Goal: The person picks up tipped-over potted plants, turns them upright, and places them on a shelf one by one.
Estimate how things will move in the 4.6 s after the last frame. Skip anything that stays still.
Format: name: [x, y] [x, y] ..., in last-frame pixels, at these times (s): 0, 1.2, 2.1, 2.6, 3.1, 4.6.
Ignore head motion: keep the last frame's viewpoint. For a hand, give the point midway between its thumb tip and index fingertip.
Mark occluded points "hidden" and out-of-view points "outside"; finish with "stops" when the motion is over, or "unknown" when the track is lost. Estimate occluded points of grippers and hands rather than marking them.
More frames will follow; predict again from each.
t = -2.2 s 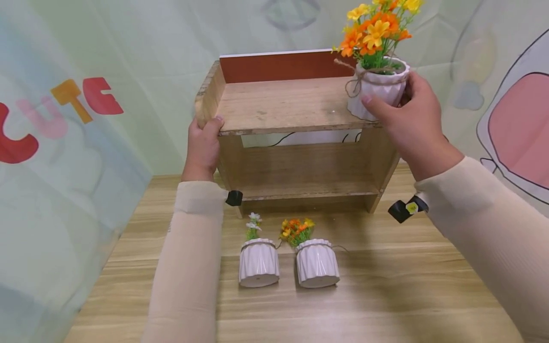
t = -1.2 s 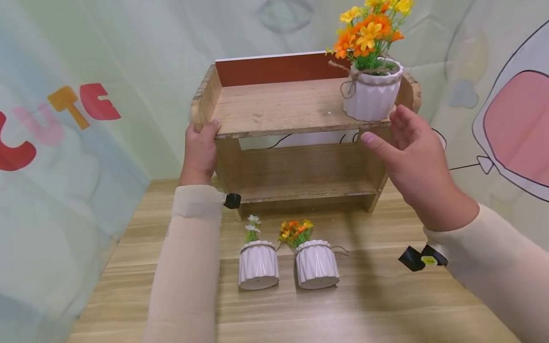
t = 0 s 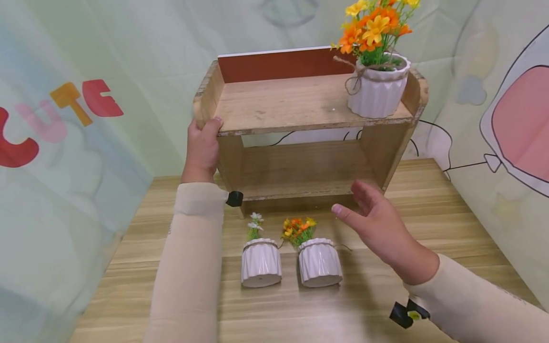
white pot with orange and yellow flowers: [316, 252] [316, 252] [315, 252] [314, 253] [314, 254] [311, 238]
right hand: [332, 193] [315, 234] [306, 245] [304, 247] [304, 248] [305, 230]

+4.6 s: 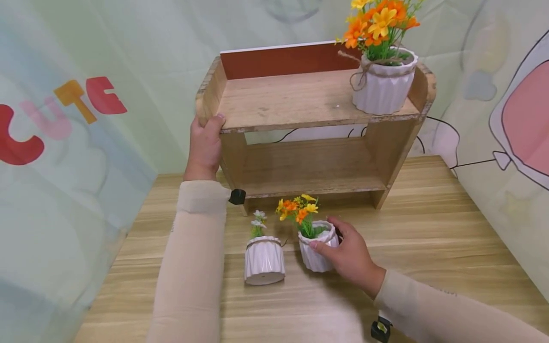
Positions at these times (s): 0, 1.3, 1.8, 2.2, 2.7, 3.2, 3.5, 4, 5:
white pot with orange and yellow flowers: [315, 236] [318, 245] stops
right hand: [308, 228] [311, 240] [316, 246] [315, 247] [312, 246] stops

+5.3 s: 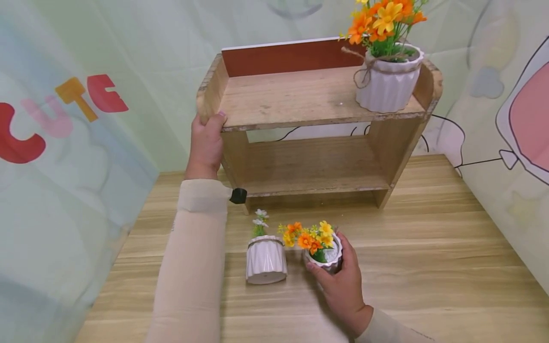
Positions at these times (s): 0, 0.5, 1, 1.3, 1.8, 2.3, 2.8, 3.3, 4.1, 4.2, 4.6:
white pot with orange and yellow flowers: [321, 248] [319, 247] [320, 240] [323, 232] [323, 218] [322, 206] [326, 187] [329, 163] [339, 125] [339, 121] [336, 112]
right hand: [311, 246] [308, 246] [311, 236] [312, 227] [313, 213] [312, 200] [313, 181] [317, 154] [326, 114] [327, 110] [324, 102]

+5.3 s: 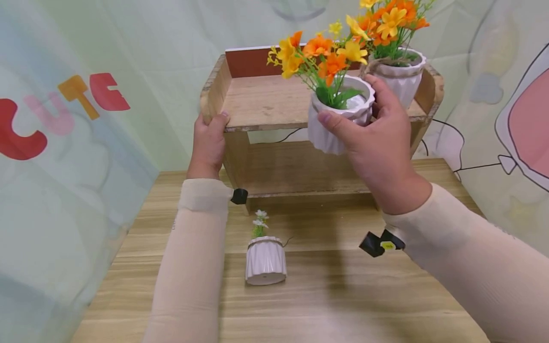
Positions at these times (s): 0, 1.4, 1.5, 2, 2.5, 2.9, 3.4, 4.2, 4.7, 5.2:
white pot with orange and yellow flowers: [337, 107] [331, 95] [331, 94] [328, 87] [326, 83] [326, 81] [326, 78] stops
right hand: [324, 96] [318, 87] [318, 86] [318, 80] [319, 76] [317, 73] [318, 71] stops

